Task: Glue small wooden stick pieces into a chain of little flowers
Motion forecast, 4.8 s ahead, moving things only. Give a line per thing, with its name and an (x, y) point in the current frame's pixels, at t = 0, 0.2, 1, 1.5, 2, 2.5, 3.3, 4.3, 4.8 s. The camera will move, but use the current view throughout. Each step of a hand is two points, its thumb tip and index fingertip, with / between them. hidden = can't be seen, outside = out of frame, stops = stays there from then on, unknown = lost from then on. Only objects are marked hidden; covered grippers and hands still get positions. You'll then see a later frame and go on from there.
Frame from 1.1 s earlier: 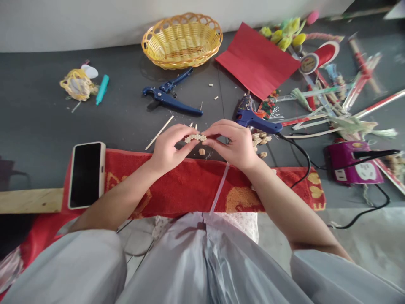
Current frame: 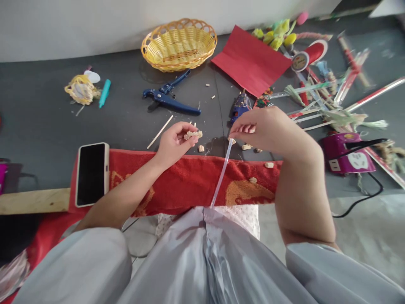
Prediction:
small wooden flower piece: (246, 147) (246, 147) (246, 147) (246, 148) (243, 147) (220, 141) (206, 137) stops
left hand: (202, 139)/(195, 132) (202, 140)/(197, 133) (205, 143)/(198, 137) stops
right hand: (236, 134)/(234, 139) (259, 139)/(251, 143) (263, 147)/(253, 145) (250, 149)/(243, 151) (243, 152)/(242, 147) (223, 144)/(219, 143) (205, 142)/(203, 138) stops

